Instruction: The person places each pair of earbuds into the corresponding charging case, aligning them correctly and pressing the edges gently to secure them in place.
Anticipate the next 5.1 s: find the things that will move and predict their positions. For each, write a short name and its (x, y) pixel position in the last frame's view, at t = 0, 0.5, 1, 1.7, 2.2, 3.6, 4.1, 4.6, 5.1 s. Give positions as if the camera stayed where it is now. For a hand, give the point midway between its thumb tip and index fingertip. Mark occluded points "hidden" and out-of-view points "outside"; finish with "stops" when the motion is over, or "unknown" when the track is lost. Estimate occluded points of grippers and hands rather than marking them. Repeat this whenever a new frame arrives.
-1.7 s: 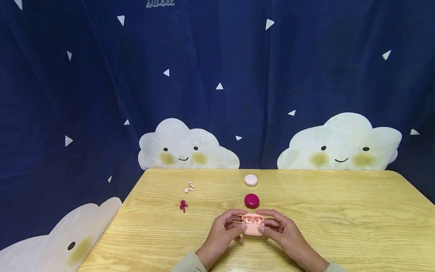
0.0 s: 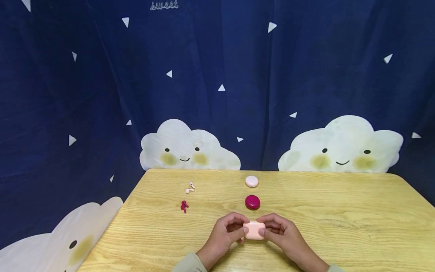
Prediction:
left hand: (251, 225) (252, 229) (252, 232) (253, 232) (252, 231) (252, 231) (251, 229) (244, 218) (243, 202)
right hand: (261, 225) (260, 229) (260, 232) (259, 231) (259, 230) (260, 229) (260, 227) (265, 214) (267, 201)

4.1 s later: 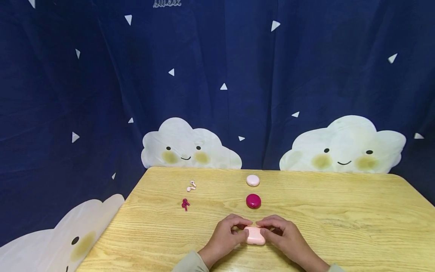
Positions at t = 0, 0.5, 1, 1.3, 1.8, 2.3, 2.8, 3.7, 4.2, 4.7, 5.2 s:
left hand: (251, 228) (245, 217) (244, 201) (246, 196) (247, 197) (247, 197) (247, 193) stops
right hand: (261, 226) (266, 214) (268, 200) (266, 196) (264, 196) (264, 196) (261, 192) (261, 190) (259, 191) stops

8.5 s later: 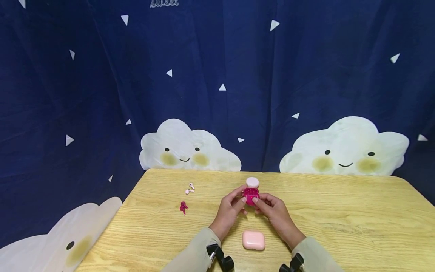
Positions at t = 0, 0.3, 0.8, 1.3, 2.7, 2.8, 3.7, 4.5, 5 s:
magenta earbud: (182, 208) (182, 208) (182, 208) hidden (184, 209) (184, 209) hidden (207, 185) (231, 181)
left hand: (248, 192) (248, 192) (243, 189) (214, 184) (184, 209) (184, 209) (179, 209) (209, 189) (234, 182)

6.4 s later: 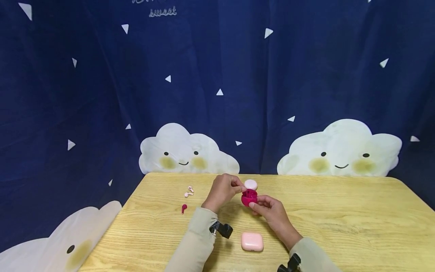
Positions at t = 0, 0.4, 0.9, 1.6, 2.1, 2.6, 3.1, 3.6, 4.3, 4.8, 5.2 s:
magenta earbud: (184, 208) (184, 208) (184, 208) (184, 208) (184, 208) (184, 208) (184, 208) (184, 208) (186, 203) (187, 199) (192, 200)
left hand: (246, 189) (247, 190) (246, 190) (245, 189) (228, 188) (204, 187) (191, 197) (186, 204) (187, 207) (187, 207) (193, 202)

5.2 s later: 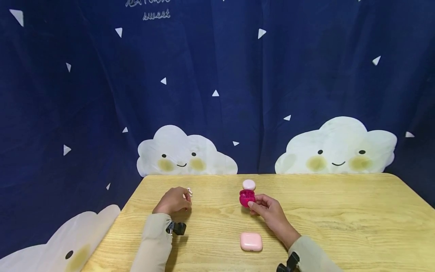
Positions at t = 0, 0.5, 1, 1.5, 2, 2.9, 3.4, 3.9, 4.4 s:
magenta earbud: (190, 202) (202, 197) (217, 192) (233, 188) (240, 187) (247, 191) (248, 193) stops
left hand: (191, 203) (206, 193) (223, 187) (236, 185) (241, 187) (249, 192) stops

